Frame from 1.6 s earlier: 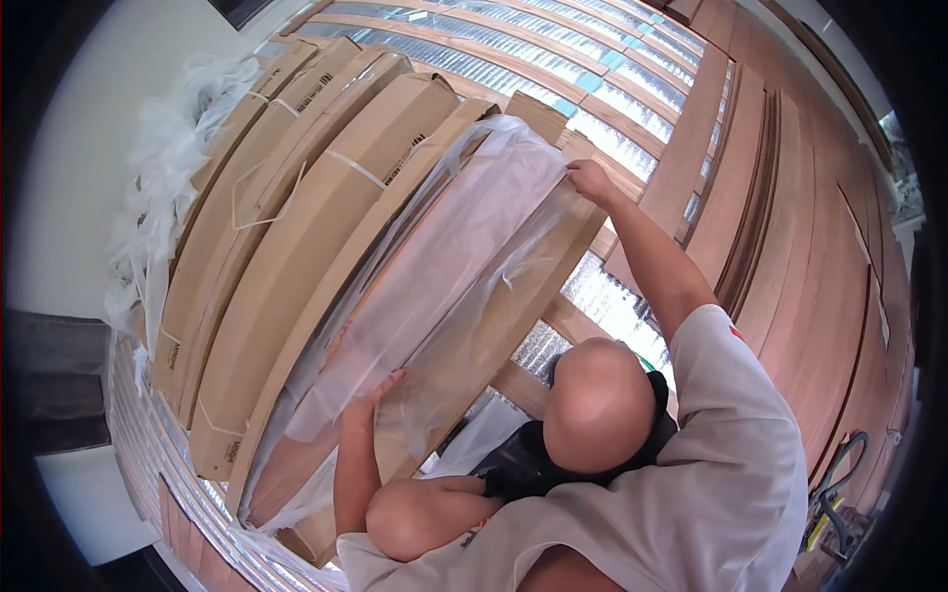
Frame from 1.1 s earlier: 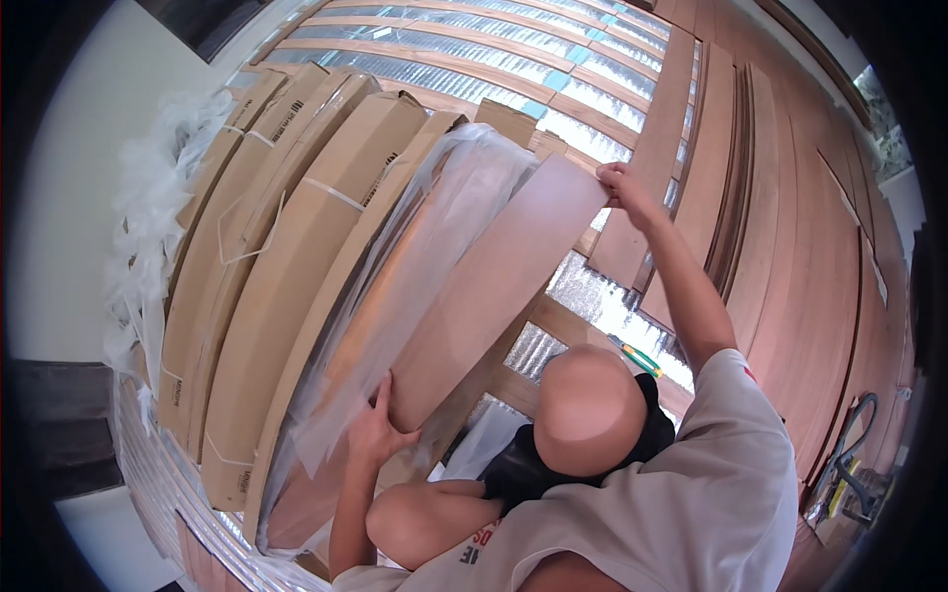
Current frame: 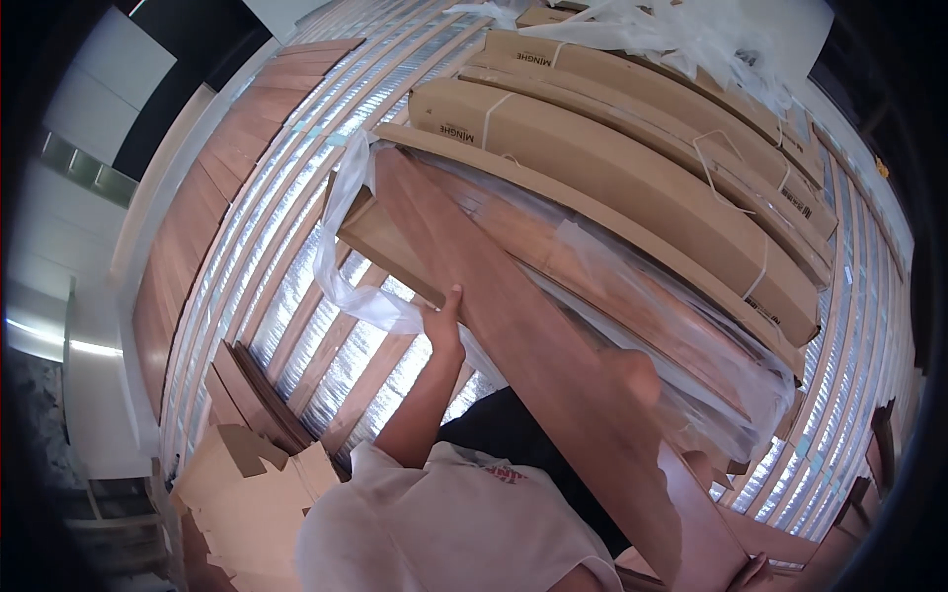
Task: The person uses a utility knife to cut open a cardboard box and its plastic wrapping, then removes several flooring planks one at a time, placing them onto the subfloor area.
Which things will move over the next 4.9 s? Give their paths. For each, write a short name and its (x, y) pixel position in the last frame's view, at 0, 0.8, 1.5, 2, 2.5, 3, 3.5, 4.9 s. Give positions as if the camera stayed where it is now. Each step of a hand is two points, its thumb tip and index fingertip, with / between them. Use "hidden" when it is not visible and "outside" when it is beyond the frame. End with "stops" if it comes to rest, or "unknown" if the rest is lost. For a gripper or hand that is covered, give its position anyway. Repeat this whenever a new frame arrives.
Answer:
reddish-brown flooring plank: (548, 370) (624, 388) (698, 544) (669, 569) (668, 568) (675, 573) (707, 544) (735, 536)
thin white foam sheet: (652, 303) (652, 303) (652, 303) (652, 303) (652, 303) (652, 303) (652, 303) (620, 312)
left hand: (462, 288)/(446, 278) (621, 213)/(636, 208) (777, 526)/(763, 549) (646, 582)/(662, 575) (643, 578)/(658, 571) (655, 572)/(660, 569) (698, 507)/(664, 530) (678, 342)/(685, 334)
right hand: (758, 572)/(758, 576) (648, 562)/(641, 559) outside outside/(612, 591) outside/(606, 589) outside/(621, 591) (702, 567)/(695, 558) (665, 494)/(659, 489)

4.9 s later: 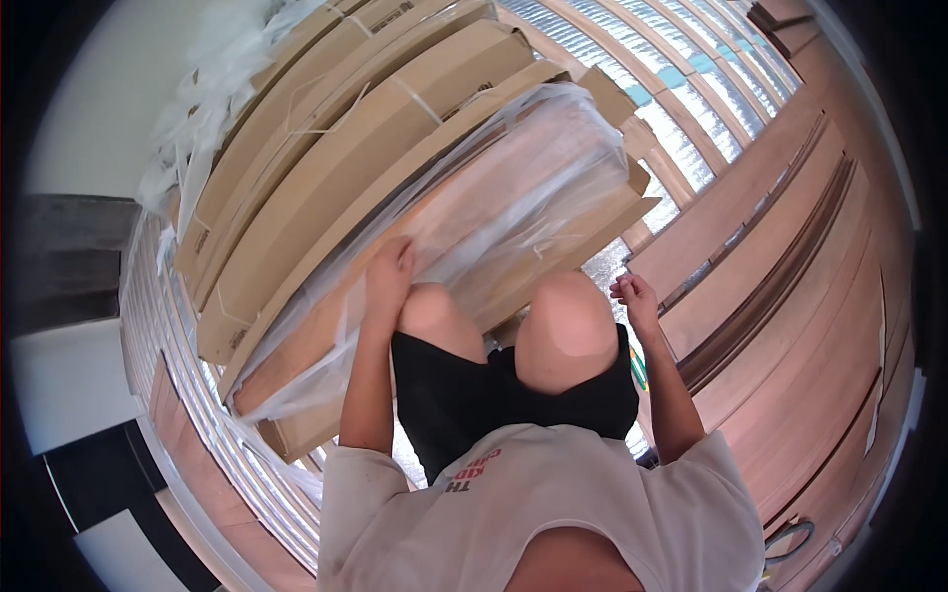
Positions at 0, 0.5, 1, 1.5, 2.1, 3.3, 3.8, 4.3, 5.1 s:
orange-brown flooring plank: (400, 244) (400, 244) (400, 244) (400, 244) (400, 244) (474, 218) (475, 216) (477, 231) (540, 296)
thin white foam sheet: (437, 244) (452, 259) (386, 294) (268, 389) (360, 376) (404, 347) stops
left hand: (420, 247)/(420, 232) (407, 299)/(411, 289) (287, 387)/(295, 382) (323, 313)/(327, 289) (367, 400)/(360, 388) (442, 240)/(432, 213) (445, 251)/(436, 223) (453, 259)/(438, 222) (403, 342)/(398, 336)
right hand: (623, 280)/(617, 283) (595, 280)/(597, 272) (499, 193)/(495, 185) (284, 374)/(272, 347) (566, 172)/(562, 165) (595, 144)/(601, 141) (593, 150)/(600, 148) (620, 162)/(625, 168) (762, 242)/(760, 248)

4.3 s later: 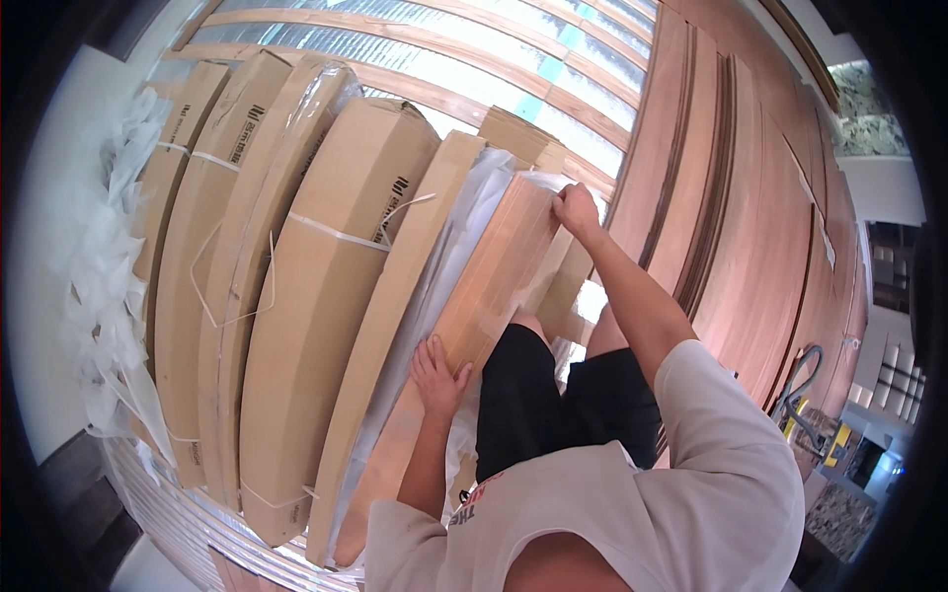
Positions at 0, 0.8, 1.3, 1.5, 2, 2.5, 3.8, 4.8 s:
orange-brown flooring plank: (467, 326) (657, 456) (703, 488) (686, 476) (708, 424) (680, 428) (686, 454) (651, 362)
left hand: (461, 360)/(431, 338) (489, 461)/(474, 454) (520, 496)/(505, 481) (482, 480)/(484, 481) (467, 498)/(465, 506) (340, 537)/(346, 538) (381, 439)/(351, 432) (654, 294)/(645, 279)
right hand: (558, 198)/(563, 199) (720, 259)/(713, 250) (771, 277)/(746, 254) (790, 267)/(768, 242) (772, 233)/(756, 238) (767, 329)/(763, 327) (730, 421)/(731, 408) (663, 446)/(650, 449)

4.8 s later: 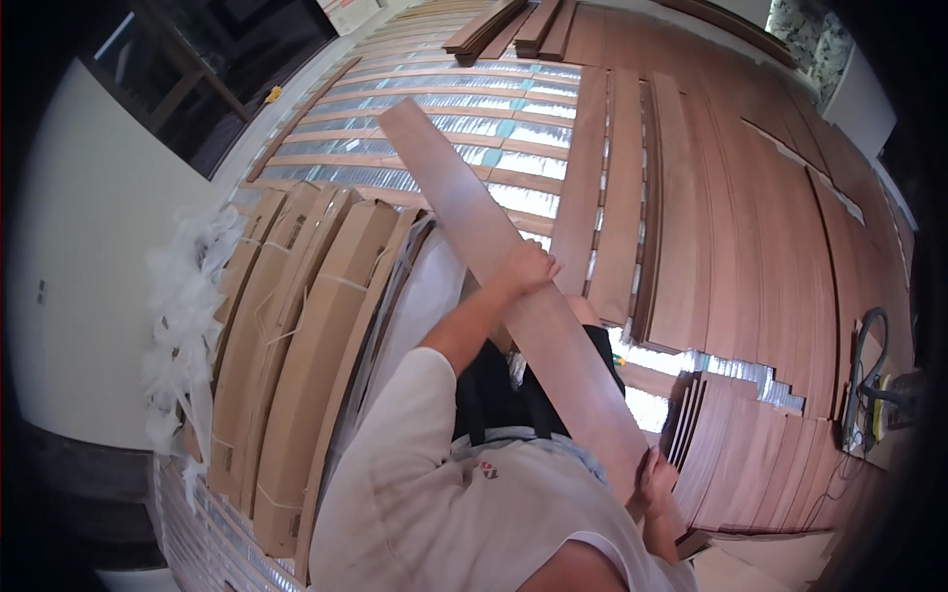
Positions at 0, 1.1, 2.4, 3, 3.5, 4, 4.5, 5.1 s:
orange-brown flooring plank: (536, 311) (635, 306) (628, 222) (610, 219) stops
thin white foam sheet: (419, 303) (419, 303) (419, 303) (419, 303) (419, 303) (402, 373) (402, 364) (359, 351)
left hand: (553, 271)/(545, 263) (591, 384)/(597, 368) (604, 322)/(608, 315) (397, 413)/(399, 406) (416, 410)/(399, 387) (414, 407)/(402, 388) (422, 384)/(417, 379) (354, 376)/(351, 367)
right hand: (655, 447)/(649, 459) (650, 468)/(638, 485) (650, 362)/(633, 353) (614, 336)/(612, 331) (636, 448)/(636, 452) (622, 409)/(621, 408) (624, 434)/(624, 435) (625, 434)/(625, 436)

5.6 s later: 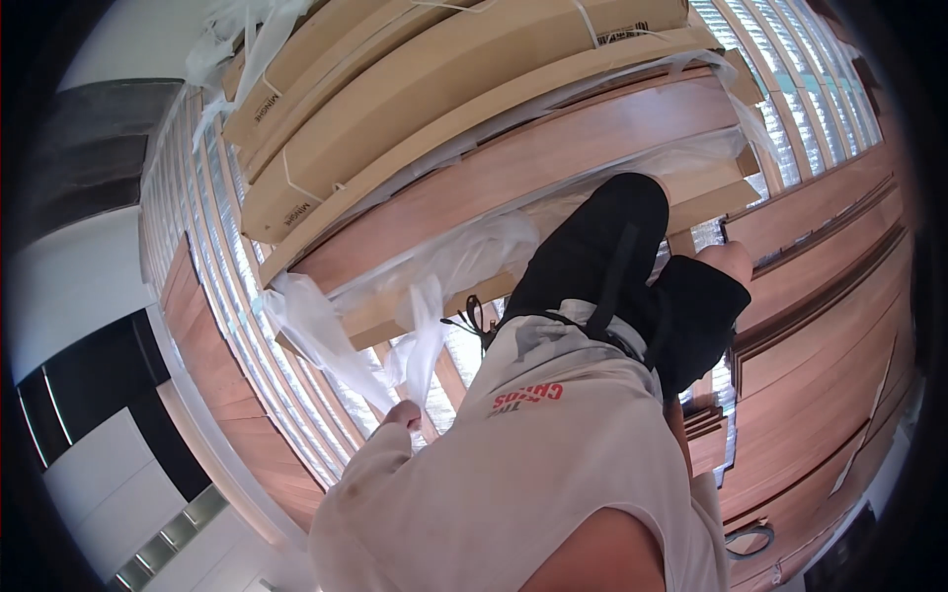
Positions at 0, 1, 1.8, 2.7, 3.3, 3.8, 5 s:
pinkish-brown flooring plank: (496, 175) (570, 146) (558, 153) (581, 255) (566, 237) (546, 216) (743, 325)
thin white foam sheet: (363, 370) (347, 250) stops
left hand: (419, 409)/(419, 415) (535, 192)/(533, 133) (537, 203)/(536, 144) (672, 314)/(716, 245) (428, 271)/(441, 262) (452, 234)/(458, 213) (753, 328)/(756, 317)
right hand: (670, 357)/(667, 359) (644, 398)/(642, 399) (719, 352)/(721, 347) (808, 246)/(808, 221) (817, 225)/(819, 236) (799, 357)/(788, 367) (593, 478)/(573, 480)

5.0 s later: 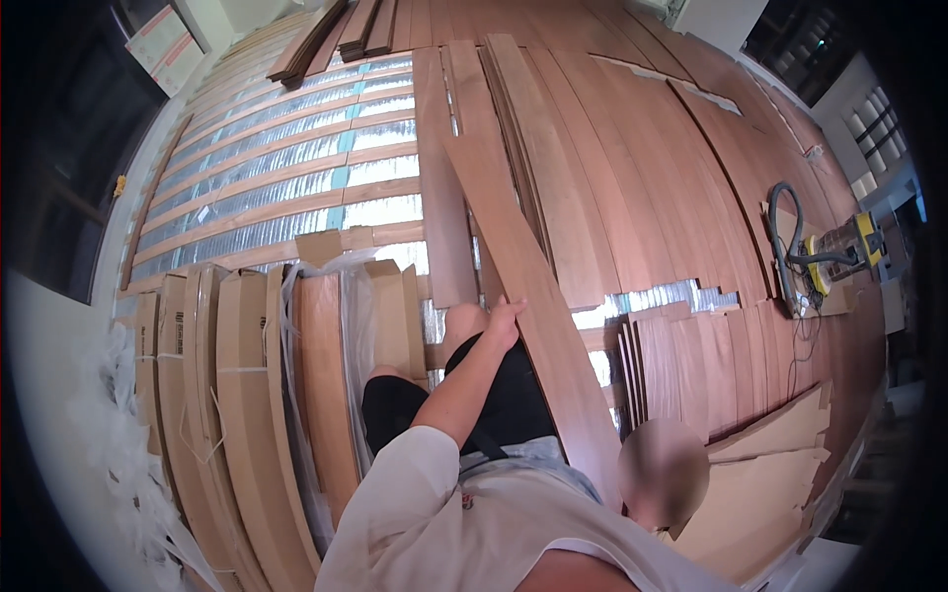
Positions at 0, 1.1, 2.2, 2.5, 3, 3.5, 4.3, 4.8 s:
pinkish-brown flooring plank: (533, 296) (527, 225) (471, 199) stops
light orange flooring plank: (326, 400) (326, 400) (326, 400) (326, 400) (326, 400) (326, 400) (327, 436) (327, 437)
left hand: (525, 299)/(520, 289) (537, 336)/(540, 337) (352, 469)/(342, 462) (348, 460)/(324, 452) (315, 456)/(304, 455) (323, 460)/(308, 461) (363, 465)/(317, 449) (377, 487)/(323, 465)
right hand: (631, 489)/(633, 502) (606, 333)/(591, 345) (568, 401)/(572, 400) (603, 424)/(602, 423) (573, 393)/(573, 390) (595, 409)/(593, 410) (592, 410)/(584, 410) (549, 345)/(546, 327)

